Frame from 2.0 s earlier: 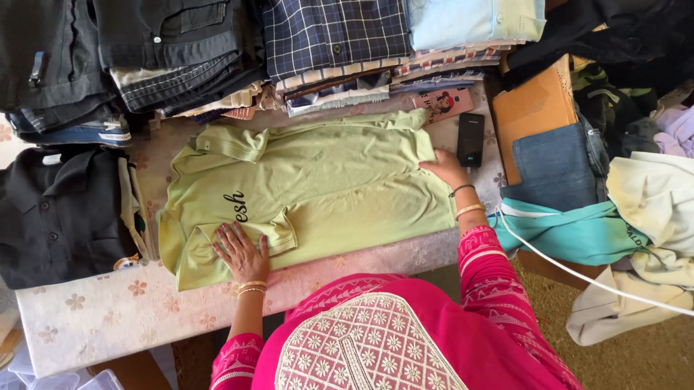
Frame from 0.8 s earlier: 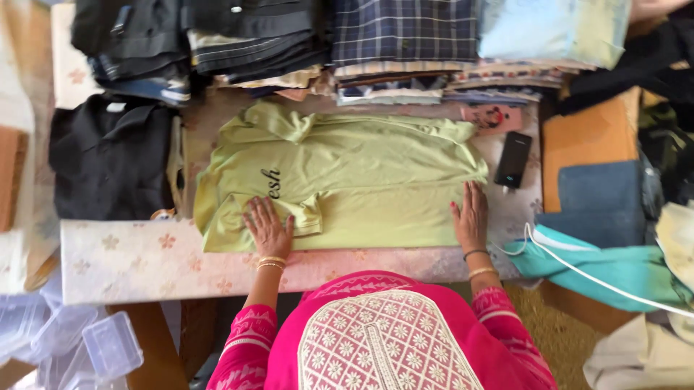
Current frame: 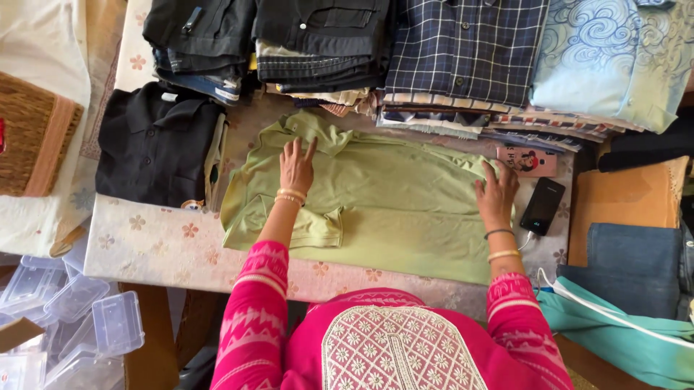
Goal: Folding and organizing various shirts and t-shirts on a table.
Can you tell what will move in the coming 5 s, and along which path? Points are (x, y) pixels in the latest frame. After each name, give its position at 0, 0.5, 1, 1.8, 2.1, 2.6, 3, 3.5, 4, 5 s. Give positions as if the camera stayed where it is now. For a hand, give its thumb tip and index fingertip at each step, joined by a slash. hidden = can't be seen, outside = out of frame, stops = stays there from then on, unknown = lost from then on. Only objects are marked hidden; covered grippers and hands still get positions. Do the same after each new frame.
light green polo shirt: (363, 200) (359, 201) (362, 219) (363, 225) (361, 221) (362, 224) (366, 225) (366, 217) (368, 219) (363, 216)
left hand: (306, 163)/(313, 137) (313, 138)/(311, 133) (331, 235)/(324, 236) (278, 200)/(274, 206) (273, 203)/(262, 204) (286, 212)/(272, 200) (289, 232)/(278, 226) (258, 163)/(253, 157) (253, 171)/(242, 159) (322, 237)/(311, 214)
right hand: (476, 181)/(484, 162) (490, 174)/(486, 162) (483, 217)/(481, 204) (508, 226)/(505, 220) (481, 245)/(485, 243) (496, 229)/(500, 213) (480, 228)/(482, 216) (443, 216)/(449, 207) stops

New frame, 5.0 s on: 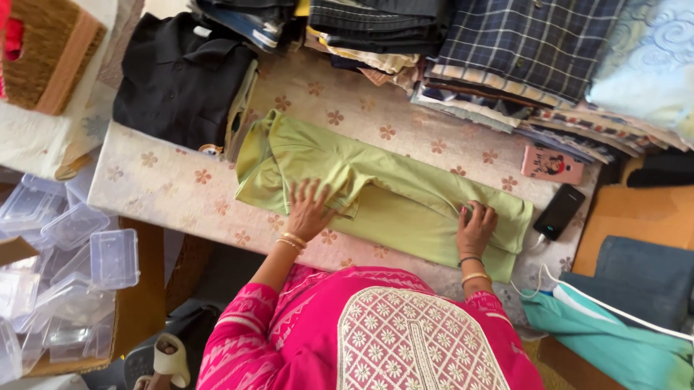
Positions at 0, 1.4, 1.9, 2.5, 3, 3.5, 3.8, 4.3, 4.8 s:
left hand: (337, 212)/(329, 187) (304, 162)/(299, 141) (276, 142)/(269, 135) (271, 145)/(274, 125) (277, 188)/(295, 177) (292, 188)/(290, 175) (294, 176)/(289, 174) (311, 177)/(303, 165) (347, 185)/(331, 157)
right hand: (463, 208)/(471, 201) (513, 207)/(525, 194) (528, 209)/(529, 205) (469, 207)/(473, 196) (347, 211)/(336, 206) (361, 172)/(368, 168) (358, 182)/(365, 168) (358, 195)/(363, 171) (368, 207)/(367, 182)

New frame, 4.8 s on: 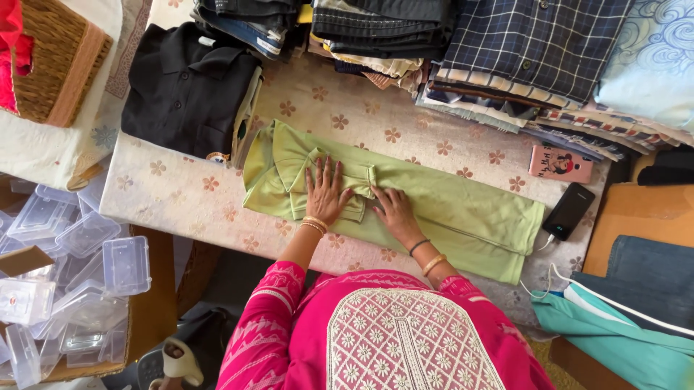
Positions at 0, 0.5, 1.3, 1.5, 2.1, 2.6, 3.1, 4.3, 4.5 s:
light green polo shirt: (390, 200) (390, 200) (390, 200) (387, 202) (391, 201) (362, 194) (354, 192) stops
left hand: (352, 189)/(337, 161) (303, 161)/(279, 136) (337, 178)/(318, 149) stops
right hand: (374, 211)/(372, 186) (434, 238)/(438, 219) (505, 208)/(529, 191) (506, 213)/(527, 201) (517, 226)/(530, 219) (445, 198)/(459, 185) (394, 197)/(418, 174) (442, 210)/(450, 210) (448, 211)/(452, 206)

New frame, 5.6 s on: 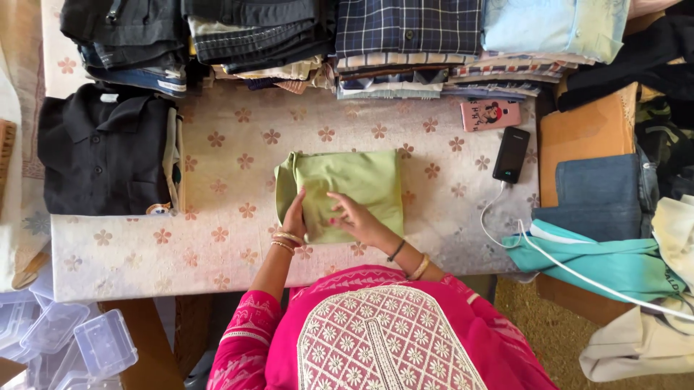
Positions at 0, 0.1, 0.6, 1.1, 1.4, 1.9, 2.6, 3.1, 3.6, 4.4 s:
light green polo shirt: (340, 196) (341, 197) (338, 196) (340, 197) (341, 199) (343, 200) (340, 197) (330, 216) (343, 186) (351, 186)
left hand: (304, 188)/(318, 184) (315, 196)/(313, 182) (309, 208)/(281, 183) (308, 197)/(312, 181) (306, 160)/(299, 151) (303, 155)/(293, 150) (344, 209)/(333, 182) (318, 209)/(323, 199) (314, 165)/(332, 162) (330, 236)/(322, 214)
right hand: (329, 220)/(330, 193) (345, 215)/(341, 196) (375, 193)/(380, 175) (359, 186)/(370, 158) (360, 195)/(367, 167) (361, 194)/(368, 167) (379, 183)/(386, 171) (335, 277)/(316, 263) (397, 195)/(383, 185) (383, 215)/(396, 184)

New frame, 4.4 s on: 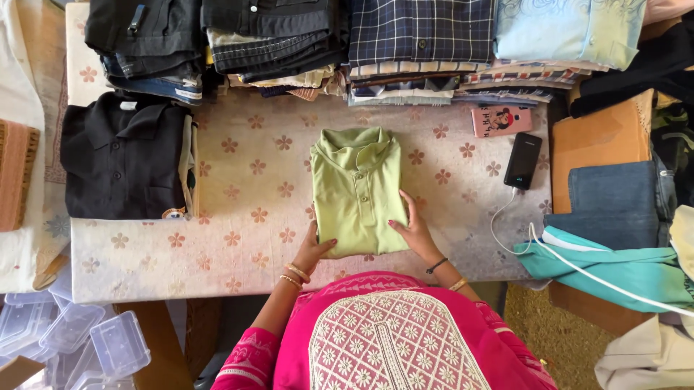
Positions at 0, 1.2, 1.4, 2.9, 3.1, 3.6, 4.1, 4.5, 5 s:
left hand: (336, 242)/(328, 220) (330, 176)/(326, 166) (334, 155)/(322, 148) (330, 159)/(318, 148) (338, 150)/(325, 130) (329, 138)/(327, 134) (318, 156)/(318, 150) (316, 157)/(314, 151) (340, 176)/(326, 157)
right hand: (389, 222)/(402, 191) (389, 174)/(381, 166) (387, 155)/(386, 149) (364, 126)/(360, 117) (377, 140)/(376, 124) (384, 131)/(389, 130) (396, 169)/(397, 162) (392, 174)/(396, 157) (389, 188)/(396, 169)

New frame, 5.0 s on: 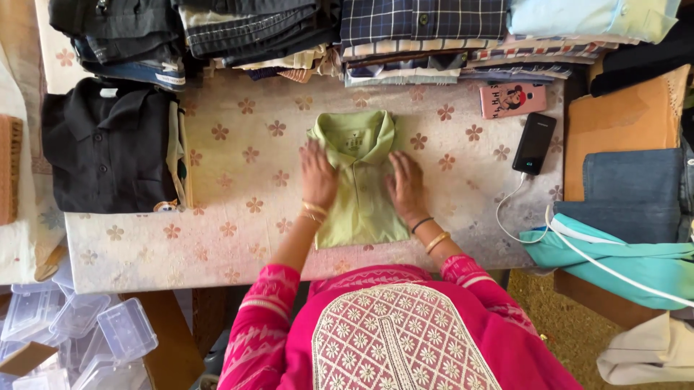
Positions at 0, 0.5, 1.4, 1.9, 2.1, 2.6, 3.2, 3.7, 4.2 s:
light green polo shirt: (358, 180) (358, 180) (358, 180) (364, 178) (364, 180) (364, 183) (345, 186) (191, 184) (127, 142)
left hand: (338, 159)/(323, 139) (358, 219)/(341, 188) (335, 213)/(321, 190) (333, 195)/(313, 189) (335, 191)/(321, 199) (339, 200)/(324, 165) (318, 204)/(312, 168) (161, 211)/(147, 167) (100, 170)/(72, 137)
right hand: (389, 171)/(397, 151) (374, 214)/(382, 184) (386, 209)/(391, 183) (404, 181)/(416, 162) (400, 176)/(408, 170) (390, 166)/(387, 156) (370, 157)/(371, 141) (238, 151)/(234, 138) (159, 116)/(163, 95)

